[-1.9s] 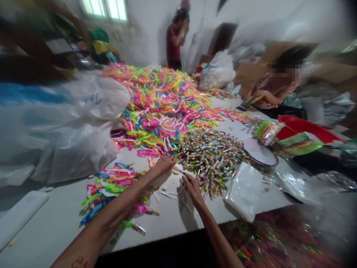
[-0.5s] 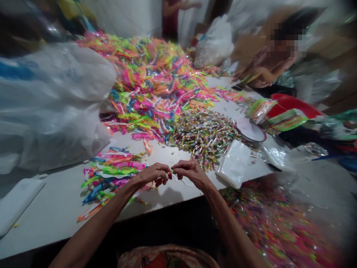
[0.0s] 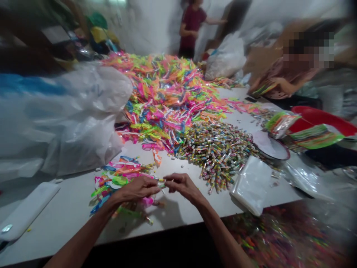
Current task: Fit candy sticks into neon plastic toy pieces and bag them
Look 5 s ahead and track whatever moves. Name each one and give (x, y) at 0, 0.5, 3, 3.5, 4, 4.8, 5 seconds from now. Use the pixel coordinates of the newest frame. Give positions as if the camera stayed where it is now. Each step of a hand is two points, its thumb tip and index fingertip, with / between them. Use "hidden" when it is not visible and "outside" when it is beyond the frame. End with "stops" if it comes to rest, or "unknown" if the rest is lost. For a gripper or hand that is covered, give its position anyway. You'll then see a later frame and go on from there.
wrapped candy stick: hidden hidden hidden (212, 194) (186, 188) (190, 192) (189, 194)
left hand: (157, 189)/(151, 195) (159, 160)/(164, 157) unknown
right hand: (169, 180)/(165, 177) (185, 158)/(180, 156) (191, 195)/(193, 196) (207, 183)/(202, 183) (188, 186)/(183, 184) (194, 189)/(190, 187) (192, 192)/(188, 189)

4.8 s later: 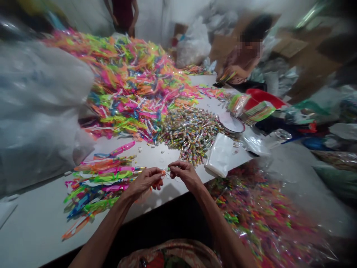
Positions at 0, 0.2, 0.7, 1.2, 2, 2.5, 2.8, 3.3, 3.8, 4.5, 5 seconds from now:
orange plastic toy piece: (160, 174) (161, 176) (140, 184) hidden hidden hidden hidden hidden hidden hidden hidden
wrapped candy stick: (169, 170) (167, 172) (152, 180) hidden hidden hidden hidden hidden hidden hidden hidden
pink plastic toy piece: (123, 148) (123, 148) (123, 148) (123, 148) (135, 147) (140, 161) (144, 174) (151, 175) (152, 178) hidden hidden
wrapped candy stick: hidden hidden hidden hidden (155, 143) (164, 171) (151, 172) (156, 172) (157, 174) hidden hidden
orange plastic toy piece: hidden hidden hidden hidden hidden hidden hidden hidden hidden (136, 137) (146, 148)
left hand: (165, 174)/(166, 178) (164, 175)/(166, 179) (152, 181)/(150, 188) unknown
right hand: (172, 167)/(168, 167) (170, 170)/(167, 169) (154, 179)/(151, 179) (153, 154)/(150, 152) (156, 146)/(155, 146) (160, 170)/(160, 168) (154, 178)/(151, 178) (156, 170)/(157, 169) (159, 177)/(157, 174) (164, 141)/(162, 141) (159, 144)/(159, 142)

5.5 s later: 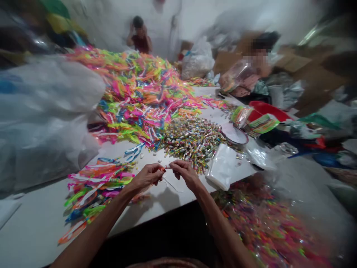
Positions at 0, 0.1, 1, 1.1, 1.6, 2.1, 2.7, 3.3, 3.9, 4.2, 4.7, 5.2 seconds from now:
orange plastic toy piece: (161, 170) (160, 172) (131, 178) (115, 172) hidden hidden hidden hidden hidden hidden hidden hidden
wrapped candy stick: (168, 167) (168, 168) (149, 171) hidden hidden hidden hidden hidden hidden hidden hidden hidden
blue plastic toy piece: (134, 155) (134, 155) (134, 155) (134, 155) (136, 151) (146, 175) (142, 186) (142, 184) hidden hidden hidden hidden
wrapped candy stick: hidden hidden hidden hidden hidden (160, 150) (159, 162) (157, 170) hidden hidden hidden hidden
blue plastic toy piece: (132, 150) (132, 150) (132, 150) (132, 150) (132, 150) (132, 150) (132, 150) (132, 150) (136, 145) (137, 146) (155, 162) (156, 177)
wrapped candy stick: hidden hidden hidden hidden hidden hidden hidden hidden hidden (163, 149) (166, 157) (162, 176)
left hand: (167, 171)/(165, 175) (165, 173)/(164, 177) (144, 173)/(138, 180) (133, 165)/(127, 167) (144, 152)/(146, 149) (154, 159)/(155, 158) (158, 173)/(158, 175) (158, 170)/(153, 181) (131, 150)/(130, 151) (142, 148)/(143, 147) (158, 165)/(159, 165) (159, 181)/(159, 183)
right hand: (172, 164)/(171, 170) (171, 165)/(169, 170) (158, 166)/(156, 165) (162, 159)/(162, 156) (167, 152)/(165, 152) (164, 154)/(159, 153) (159, 161)/(161, 159) (158, 167)/(161, 165) (163, 150)/(159, 152) (164, 151)/(163, 151) (167, 156)/(165, 158) (164, 174)/(161, 176)

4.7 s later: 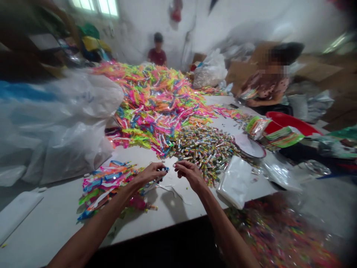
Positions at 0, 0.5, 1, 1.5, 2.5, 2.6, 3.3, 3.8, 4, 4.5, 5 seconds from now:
blue plastic toy piece: (164, 170) (165, 187) (138, 184) hidden hidden hidden hidden hidden hidden hidden hidden
wrapped candy stick: (176, 165) (171, 185) (155, 179) hidden hidden hidden hidden hidden hidden hidden hidden
pink plastic toy piece: hidden hidden hidden hidden (168, 179) (168, 180) (150, 189) hidden hidden hidden hidden
wrapped candy stick: hidden hidden hidden (173, 148) (174, 177) (173, 177) (164, 184) hidden hidden hidden hidden
green plastic toy piece: hidden hidden hidden hidden hidden hidden hidden (136, 140) (141, 142) (158, 192) (162, 194)
wrapped candy stick: hidden hidden hidden hidden hidden hidden hidden hidden hidden (180, 164) (178, 181)
left hand: (167, 173)/(168, 173) (168, 190)/(168, 193) (151, 181)/(144, 185) unknown
right hand: (177, 165)/(175, 167) (173, 184)/(170, 184) (168, 176)/(165, 173) (173, 154)/(170, 154) (176, 178)/(173, 176) (176, 178)/(173, 175) (164, 187)/(161, 184) (190, 171)/(183, 168) (187, 169)/(183, 169) (183, 169)/(180, 169) (180, 177)/(181, 178)

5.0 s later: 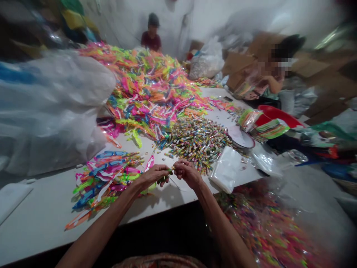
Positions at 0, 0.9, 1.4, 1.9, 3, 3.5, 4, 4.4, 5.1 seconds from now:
green plastic toy piece: (158, 181) (156, 185) (136, 173) hidden hidden hidden hidden hidden hidden
wrapped candy stick: (174, 169) (169, 178) (152, 168) hidden hidden hidden hidden hidden hidden
neon plastic toy piece: hidden hidden hidden (143, 134) (157, 172) hidden hidden hidden hidden
wrapped candy stick: hidden hidden hidden (169, 151) (167, 168) hidden hidden hidden hidden
blue plastic toy piece: hidden hidden hidden hidden hidden hidden (161, 134) (167, 153) (166, 173)
wrapped candy stick: hidden hidden hidden hidden hidden (168, 147) (172, 151) (178, 151) (172, 170)
left hand: (170, 174)/(172, 176) (169, 178)/(166, 185) (150, 170)/(145, 173) (145, 140)/(149, 140) (166, 168)/(162, 178) (145, 144)/(148, 143) (162, 135)/(162, 137) (170, 155)/(171, 158) (171, 176)/(168, 179)
right hand: (176, 165)/(177, 167) (171, 173)/(171, 177) (166, 161)/(165, 159) (171, 156)/(171, 157) (170, 166)/(171, 164) (169, 148)/(168, 148) (171, 153)/(171, 154) (179, 151)/(176, 154) (173, 169)/(171, 173)

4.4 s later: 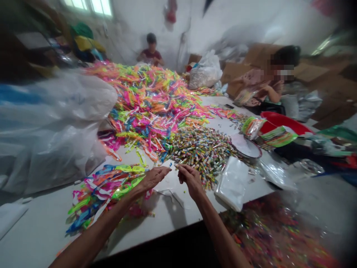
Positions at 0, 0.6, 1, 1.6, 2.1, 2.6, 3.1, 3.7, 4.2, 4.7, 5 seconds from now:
blue plastic toy piece: (167, 168) (165, 191) (152, 203) (139, 192) hidden hidden hidden hidden hidden hidden hidden
wrapped candy stick: (178, 166) (172, 189) (166, 195) (155, 185) hidden hidden hidden hidden hidden hidden hidden
yellow-green plastic toy piece: hidden hidden hidden hidden (136, 147) (148, 150) (163, 181) (156, 190) hidden hidden hidden
wrapped candy stick: hidden hidden hidden hidden (174, 159) (176, 163) (171, 176) (166, 187) hidden hidden hidden
orange plastic toy piece: hidden hidden hidden hidden hidden hidden (152, 156) (152, 156) (152, 156) (159, 149) (159, 183)
left hand: (170, 171)/(171, 173) (170, 196)/(168, 199) (167, 196)/(165, 204) (150, 189)/(143, 196) (145, 152)/(141, 152) (157, 149)/(152, 146) (167, 187)/(169, 186) (167, 189)/(159, 198) (146, 157)/(149, 156) (158, 152)/(161, 151) (172, 173)/(170, 175)
right hand: (179, 167)/(176, 169) (173, 187)/(172, 192) (168, 192)/(167, 197) (159, 185)/(157, 182) (175, 165)/(171, 165) (176, 162)/(177, 159) (174, 171)/(174, 169) (168, 184)/(170, 182) (187, 175)/(181, 175) (180, 165)/(179, 166) (180, 173)/(178, 170)

